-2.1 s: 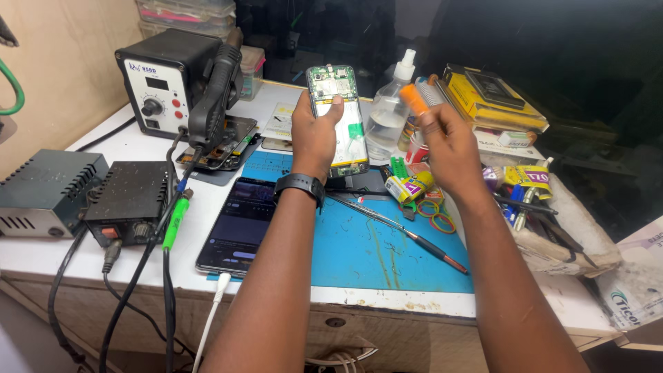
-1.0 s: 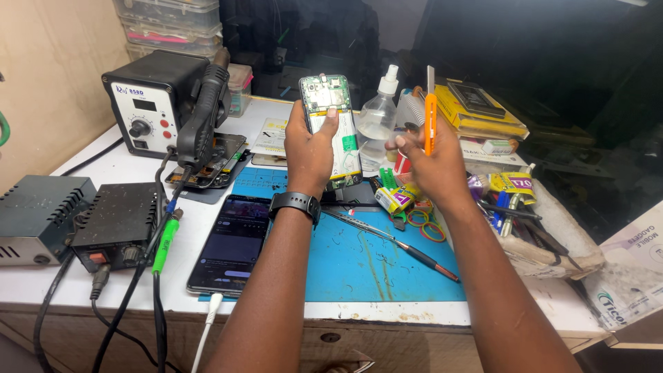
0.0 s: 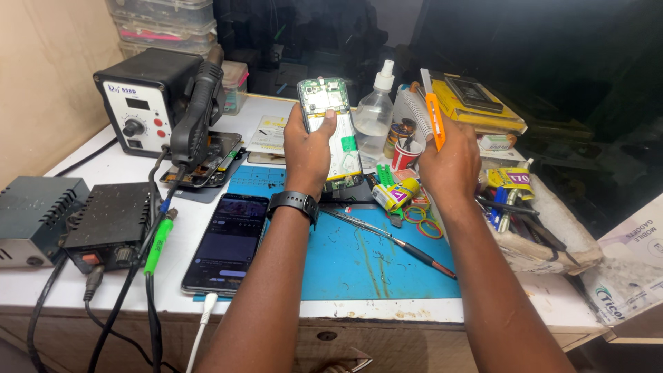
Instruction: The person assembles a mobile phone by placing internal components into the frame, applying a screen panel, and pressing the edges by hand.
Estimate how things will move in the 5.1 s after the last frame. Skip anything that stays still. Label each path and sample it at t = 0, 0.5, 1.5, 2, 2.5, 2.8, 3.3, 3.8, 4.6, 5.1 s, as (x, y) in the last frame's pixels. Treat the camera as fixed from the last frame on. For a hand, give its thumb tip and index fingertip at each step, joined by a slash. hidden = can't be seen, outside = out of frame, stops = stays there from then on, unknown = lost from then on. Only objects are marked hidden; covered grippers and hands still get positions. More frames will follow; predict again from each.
opened smartphone with exposed battery: (331, 133) (333, 134) (330, 133) (341, 138) (338, 136) (336, 137) (325, 133) (329, 134) (350, 141) (346, 139)
orange utility knife: (435, 116) (442, 113) (391, 125) (391, 136) (389, 144) (395, 124) (380, 146) (385, 141) (408, 127) (404, 127)
left hand: (333, 113)/(330, 105) (334, 112)/(332, 104) (328, 111)/(327, 105) (344, 117)/(344, 107) (342, 116)/(344, 108) (339, 116)/(338, 106) (324, 112)/(324, 104) (327, 112)/(327, 105) (352, 122)/(352, 111) (348, 118)/(347, 111)
right hand: (429, 135)/(438, 111) (418, 145)/(435, 133) (401, 126)/(390, 139) (403, 134)/(397, 138) (402, 141)/(396, 147) (404, 130)/(398, 133) (382, 152)/(385, 139) (383, 149)/(387, 136) (395, 130)/(376, 150) (363, 160)/(369, 154)

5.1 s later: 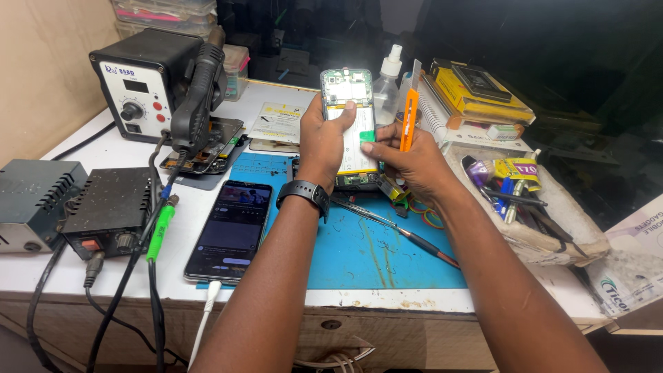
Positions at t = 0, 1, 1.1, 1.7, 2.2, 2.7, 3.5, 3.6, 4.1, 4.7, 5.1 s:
opened smartphone with exposed battery: (350, 126) (333, 117) (333, 119) (329, 118) (328, 116) (331, 117) (333, 120) (333, 119) (334, 119) (331, 117) (322, 114)
orange utility knife: (410, 114) (384, 122) (381, 127) (389, 137) (389, 144) (392, 139) (384, 135) (382, 137) (382, 138) (380, 143) (380, 148)
left hand: (352, 104)/(352, 97) (333, 94)/(332, 87) (336, 96)/(336, 88) (330, 96)/(329, 87) (328, 96)/(328, 86) (334, 96)/(333, 88) (335, 99)/(335, 89) (334, 100)/(334, 91) (335, 100)/(336, 91) (331, 97)/(331, 88) (322, 93)/(321, 84)
right hand: (367, 147)/(373, 142) (390, 126)/(377, 123) (391, 130)/(379, 128) (394, 133)/(389, 126) (397, 142)/(392, 134) (399, 137)/(393, 133) (391, 135)/(383, 132) (389, 138)/(383, 135) (389, 141)/(384, 136) (387, 144)/(382, 138) (386, 147)/(381, 143)

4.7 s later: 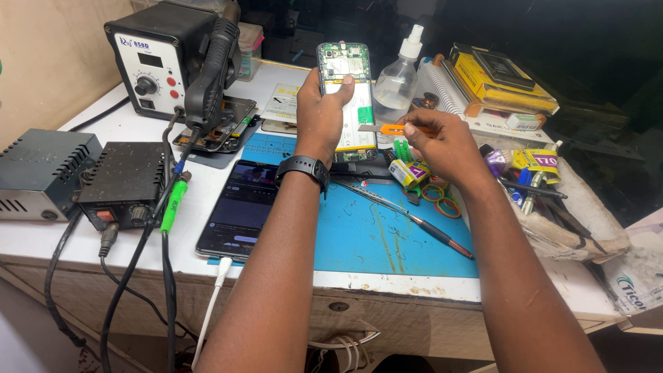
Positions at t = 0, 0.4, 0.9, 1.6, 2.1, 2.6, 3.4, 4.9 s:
opened smartphone with exposed battery: (348, 100) (340, 98) (346, 102) (344, 102) (339, 101) (362, 93) (408, 154) (370, 127)
orange utility knife: (397, 130) (397, 135) (403, 117) (400, 119) (414, 115) (450, 97) (477, 89) (425, 106)
left hand: (350, 80)/(350, 70) (341, 74)/(340, 66) (348, 80)/(347, 70) (345, 81)/(343, 70) (338, 77)/(336, 70) (353, 83)/(347, 81) (413, 148)/(417, 137) (373, 98)/(379, 100)
right hand: (404, 130)/(399, 125) (403, 134)/(398, 130) (370, 146)/(386, 133) (367, 146)/(383, 135) (395, 119)/(403, 149) (403, 112)/(410, 122) (422, 108)/(428, 89) (429, 111)/(423, 103)

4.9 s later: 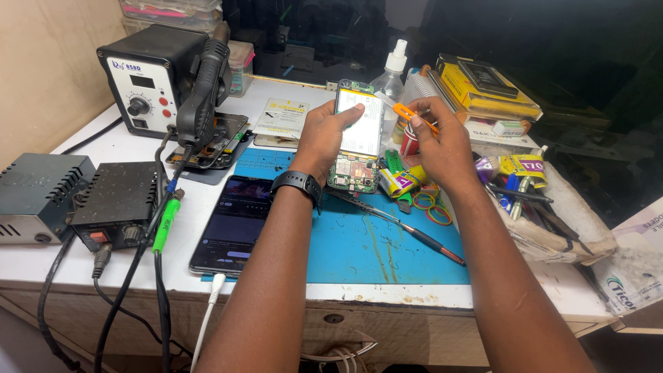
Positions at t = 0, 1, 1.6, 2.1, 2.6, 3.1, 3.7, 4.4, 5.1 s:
opened smartphone with exposed battery: (357, 137) (358, 136) (351, 132) (346, 130) (346, 129) (348, 131) (340, 126) (359, 135) (358, 136)
orange utility knife: (410, 115) (407, 118) (398, 124) (393, 129) (393, 129) (390, 130) (387, 137) (412, 114) (426, 108)
left hand: (359, 109)/(366, 111) (360, 109)/(368, 111) (350, 102)/(357, 105) (344, 101)/(352, 104) (343, 101)/(352, 104) (347, 101)/(356, 104) (333, 97)/(341, 97) (364, 108)/(371, 108) (362, 105)/(370, 106)
right hand: (415, 119)/(409, 111) (414, 119)/(407, 113) (403, 124)/(395, 118) (398, 131)/(392, 126) (398, 131)/(391, 124) (394, 134)/(390, 127) (392, 139)/(387, 135) (380, 128)/(385, 130) (390, 123)/(398, 109)

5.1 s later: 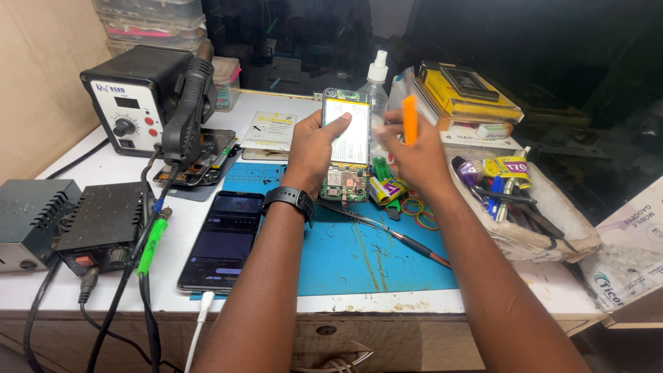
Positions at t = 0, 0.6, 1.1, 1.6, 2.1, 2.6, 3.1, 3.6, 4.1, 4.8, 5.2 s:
opened smartphone with exposed battery: (345, 146) (351, 148) (341, 142) (344, 144) (356, 159) (366, 150) (349, 137) (318, 129) (274, 135) (274, 132) (269, 127)
orange utility knife: (410, 117) (423, 112) (414, 122) (432, 114) (445, 110) (455, 104) (429, 112) (391, 125) (378, 156) hidden hidden
left hand: (348, 116)/(356, 116) (354, 120)/(361, 123) (336, 111)/(346, 112) (342, 115)/(351, 118) (361, 130)/(366, 131) (345, 112)/(364, 137) (335, 125)/(325, 125) (330, 117)/(331, 106) (278, 124)/(283, 111) (280, 119)/(283, 105) (275, 113)/(280, 99)
right hand: (376, 132)/(384, 118) (386, 125)/(384, 144) (391, 134)/(391, 121) (406, 118)/(407, 110) (414, 114)/(408, 131) (401, 120)/(406, 132) (382, 141)/(402, 143) (349, 153)/(360, 159) (388, 167)/(385, 152) (339, 160)/(338, 155) (318, 189)/(328, 155)

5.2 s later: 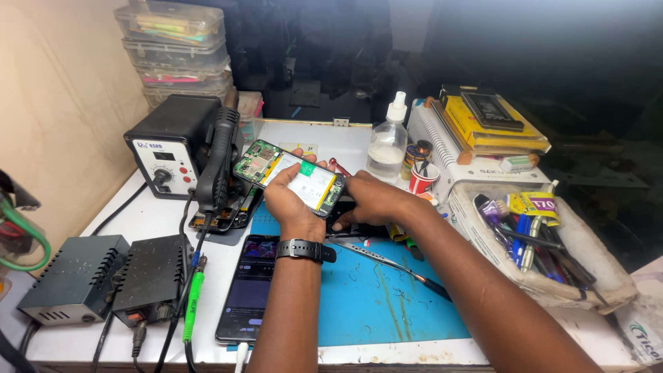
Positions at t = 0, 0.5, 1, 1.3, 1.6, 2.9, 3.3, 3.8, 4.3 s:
opened smartphone with exposed battery: (290, 177) (286, 178) (282, 179) (286, 179) (303, 177) (354, 202) (360, 201) stops
black phone housing frame: (355, 223) (354, 221) (357, 211) (366, 189) (387, 151) (364, 175) stops
left hand: (295, 166)/(299, 149) (289, 166)/(295, 149) (282, 168)/(290, 149) (284, 164)/(295, 148) (262, 154)/(308, 144) (314, 179)/(347, 161) (318, 175)/(356, 157) (317, 171)/(358, 155) (320, 172)/(362, 159)
right hand: (337, 232)/(346, 194) (334, 228)/(333, 191) (333, 201)/(323, 185) (340, 166)/(337, 157) (371, 124)/(375, 110) (367, 188)/(357, 161) (360, 181)/(351, 166) (362, 183)/(355, 169) (357, 189)/(358, 182)

